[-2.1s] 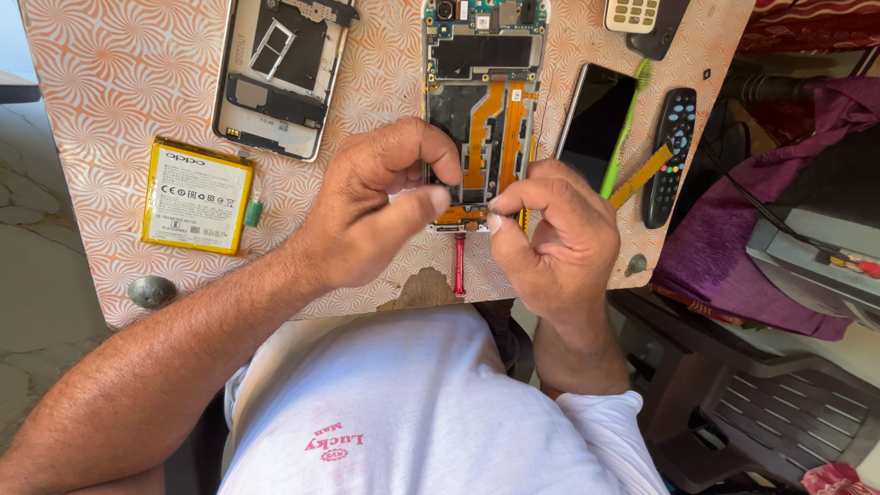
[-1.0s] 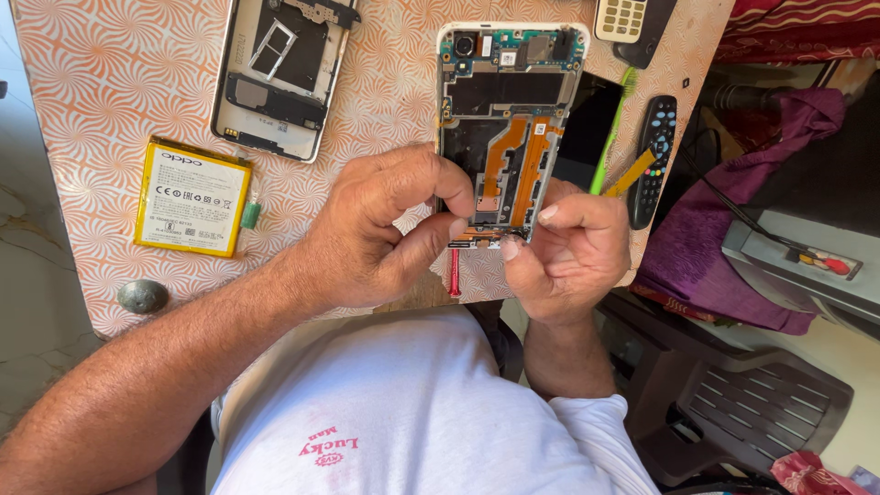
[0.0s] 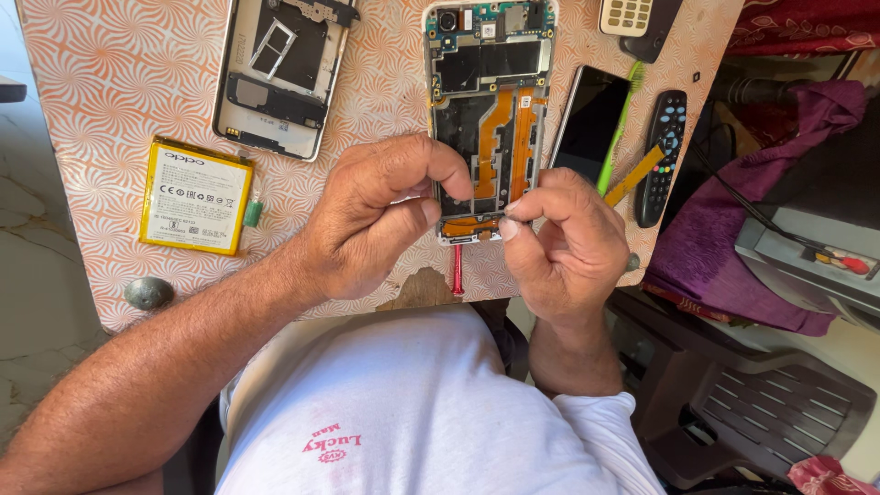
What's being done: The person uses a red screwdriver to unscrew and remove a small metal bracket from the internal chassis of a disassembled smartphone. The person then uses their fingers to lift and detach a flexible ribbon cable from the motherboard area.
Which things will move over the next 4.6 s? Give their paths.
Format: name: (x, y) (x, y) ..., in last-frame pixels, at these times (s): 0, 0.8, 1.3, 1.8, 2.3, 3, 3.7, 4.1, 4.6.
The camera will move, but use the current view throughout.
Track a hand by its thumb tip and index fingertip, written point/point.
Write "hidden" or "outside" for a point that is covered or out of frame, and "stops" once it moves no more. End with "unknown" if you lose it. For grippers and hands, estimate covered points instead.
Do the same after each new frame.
opened smartphone chassis with orange ribbon cables: (485, 117) (477, 112) (473, 102) (461, 97) (465, 103) (462, 101) (449, 102) (454, 100) (470, 106)
red screwdriver: (458, 260) (458, 260) (458, 260) (458, 260) (458, 260) (458, 260) (458, 250) (446, 330) (518, 303)
left hand: (421, 209)/(452, 197) (426, 198)/(452, 183) (414, 191)/(447, 180) (408, 186)/(444, 172) (410, 187)/(445, 173) (413, 181)/(446, 171) (429, 173)/(443, 160) (419, 183)/(438, 172) (428, 193)/(450, 176)
right hand: (511, 216)/(518, 208) (496, 227)/(518, 195) (492, 213)/(494, 193) (478, 196)/(482, 187) (473, 203)/(483, 190) (460, 199)/(456, 187) (450, 262)/(459, 227) (472, 323)/(461, 296) (484, 290)/(485, 267)

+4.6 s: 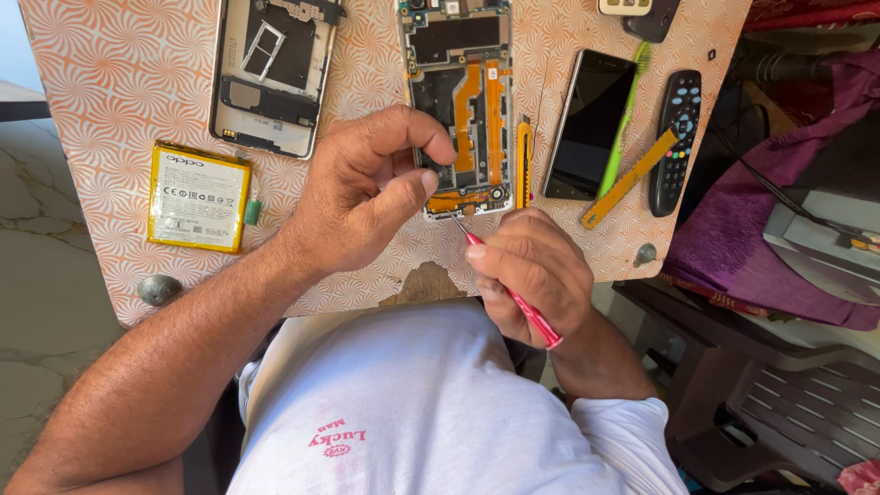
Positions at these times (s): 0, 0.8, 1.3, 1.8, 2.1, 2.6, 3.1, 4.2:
opened smartphone chassis with orange ribbon cables: (461, 91) (460, 98) (465, 95) (460, 88) (463, 86) (460, 92) (470, 102) (477, 108)
red screwdriver: (512, 287) (505, 272) (508, 269) (450, 270) (438, 241) stops
left hand: (423, 180)/(444, 163) (425, 202)/(438, 171) (431, 201)/(444, 167) (427, 189)/(442, 160) (427, 190)/(443, 164) (428, 196)/(442, 162) (436, 197)/(449, 172) (435, 201)/(452, 177)
right hand: (479, 275)/(478, 251) (476, 263)/(476, 244) (479, 262)/(479, 238) (437, 272)/(421, 250) (435, 255)/(410, 223) (552, 207)/(565, 190) (486, 200)/(537, 141) (492, 197)/(530, 134)

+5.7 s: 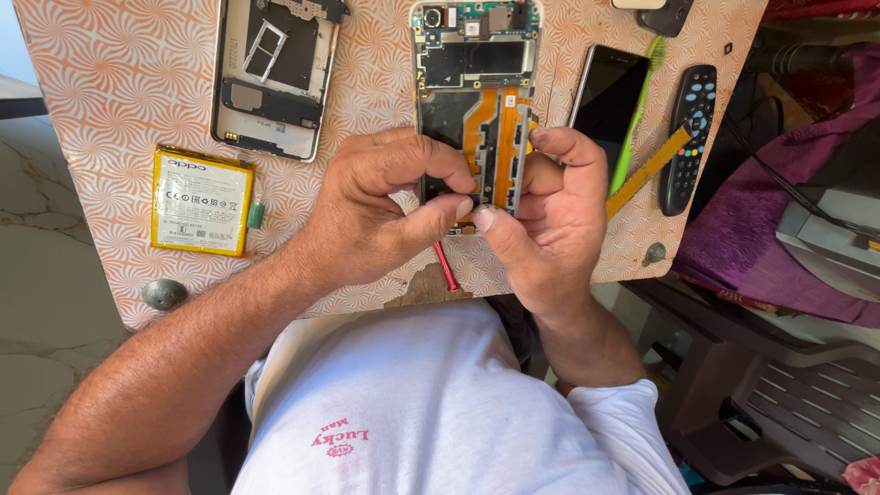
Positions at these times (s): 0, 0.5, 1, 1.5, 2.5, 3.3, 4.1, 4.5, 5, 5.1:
right hand: (487, 210)/(542, 145) (503, 230)/(548, 154) (513, 204)/(539, 142) (504, 203)/(535, 132) (497, 200)/(519, 137) (496, 207)/(520, 137) (503, 210)/(513, 147) (520, 210)/(514, 147) (494, 206)/(509, 139) (493, 206)/(508, 143)

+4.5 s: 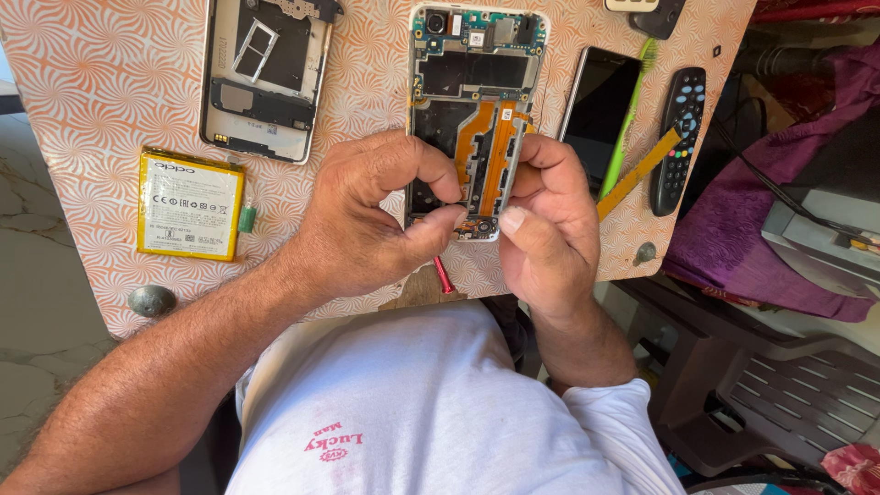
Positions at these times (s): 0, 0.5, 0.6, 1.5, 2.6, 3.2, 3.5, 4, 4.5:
left hand: (453, 216)/(444, 197) (451, 218)/(444, 197) (451, 218)/(444, 197) (461, 216)/(441, 204) (462, 215)/(442, 199) (407, 226)/(447, 197) (420, 228)/(452, 195) (439, 221)/(459, 187) (468, 222)/(457, 185)
right hand: (516, 214)/(510, 150) (490, 210)/(505, 142) (489, 210)/(503, 146) (481, 211)/(498, 142) (484, 207)/(497, 142) (488, 214)/(507, 144) (493, 208)/(507, 139) (499, 203)/(505, 133) (491, 199)/(497, 135)

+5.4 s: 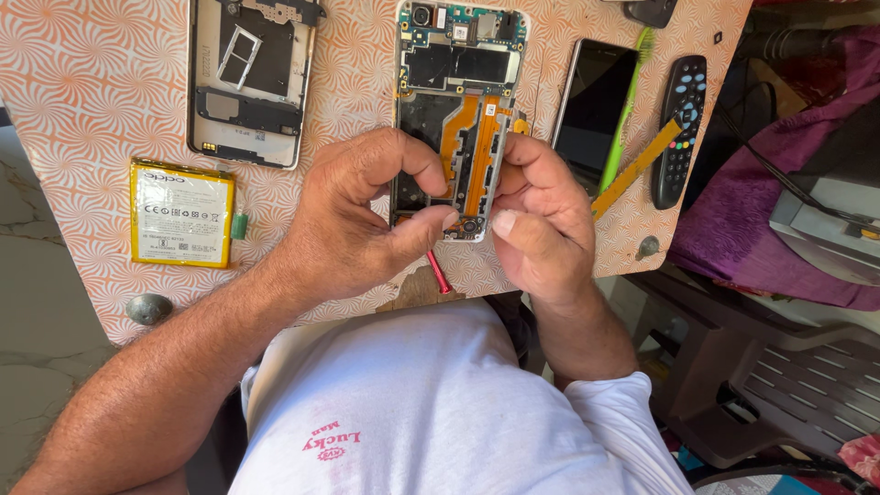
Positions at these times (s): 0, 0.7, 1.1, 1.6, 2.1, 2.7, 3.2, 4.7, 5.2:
left hand: (450, 214)/(433, 189) (453, 219)/(433, 194) (456, 216)/(438, 195) (453, 218)/(430, 190) (453, 216)/(428, 190) (435, 211)/(429, 193) (415, 212)/(427, 194) (425, 213)/(436, 194) (427, 213)/(435, 195)
right hand: (509, 218)/(487, 144) (499, 219)/(486, 146) (494, 203)/(508, 140) (514, 229)/(515, 143) (511, 229)/(514, 147) (503, 223)/(515, 150) (495, 231)/(502, 199) (492, 230)/(507, 218) (495, 244)/(510, 232)

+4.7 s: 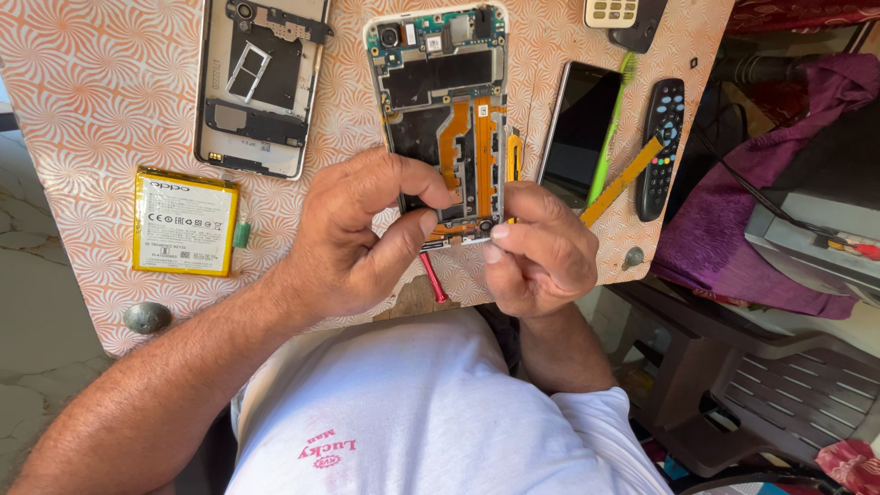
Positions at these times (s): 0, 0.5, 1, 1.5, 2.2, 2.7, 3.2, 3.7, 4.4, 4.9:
left hand: (426, 219)/(438, 201) (428, 219)/(436, 202) (435, 241)/(439, 198) (422, 228)/(439, 195) (402, 216)/(441, 190) (415, 221)/(432, 139) (416, 221)/(437, 143) (411, 215)/(441, 167) (410, 217)/(446, 169) (398, 194)/(425, 138)
right hand: (490, 237)/(505, 225) (493, 250)/(508, 238) (498, 245)/(538, 221) (497, 239)/(532, 220) (499, 239)/(522, 223) (503, 237)/(526, 225) (503, 237)/(527, 225) (467, 232)/(477, 207) (469, 214)/(476, 200) (523, 243)/(549, 235)

